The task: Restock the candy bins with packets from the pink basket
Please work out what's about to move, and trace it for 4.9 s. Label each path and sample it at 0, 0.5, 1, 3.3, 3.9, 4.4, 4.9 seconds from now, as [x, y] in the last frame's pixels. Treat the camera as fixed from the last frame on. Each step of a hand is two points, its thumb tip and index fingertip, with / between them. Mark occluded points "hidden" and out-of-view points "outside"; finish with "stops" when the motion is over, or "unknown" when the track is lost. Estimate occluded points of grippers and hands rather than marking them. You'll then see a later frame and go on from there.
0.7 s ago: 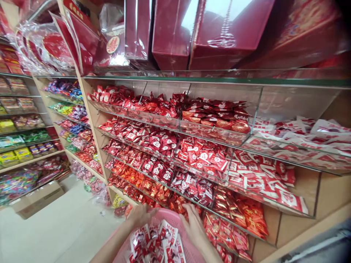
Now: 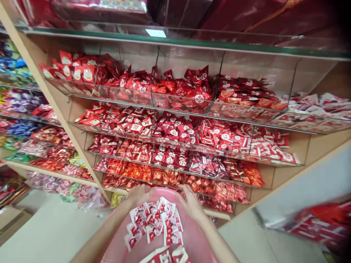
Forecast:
pink plastic basket: [159, 235] [172, 239] [187, 245] [145, 200] [147, 194] [148, 193] [150, 194]
left hand: [156, 187]/[149, 196] [165, 187]/[158, 195] [187, 185]/[177, 193] [145, 167]/[149, 164] [146, 163]/[148, 164] [148, 163]/[150, 165] [149, 165]/[150, 166]
right hand: [179, 193]/[177, 186] [186, 196]/[184, 186] [206, 201]/[205, 199] unknown

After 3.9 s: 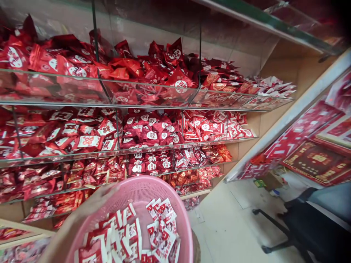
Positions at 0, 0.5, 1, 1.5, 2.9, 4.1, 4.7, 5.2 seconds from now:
pink plastic basket: [133, 231] [134, 228] [138, 225] [139, 229] [137, 235] stops
dark red candy packet: hidden hidden hidden [157, 164] [142, 201] [142, 197] stops

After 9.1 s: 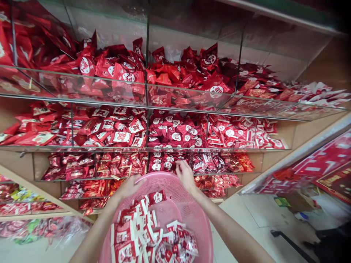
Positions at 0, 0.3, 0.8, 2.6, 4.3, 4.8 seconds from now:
left hand: [146, 180]/[142, 185] [146, 180]/[142, 185] [146, 180]/[141, 185] [145, 181]/[142, 185] [146, 186]/[144, 183] [145, 187]/[143, 182]
right hand: [179, 166]/[174, 164] [170, 158]/[167, 153] [159, 152]/[159, 152] unknown

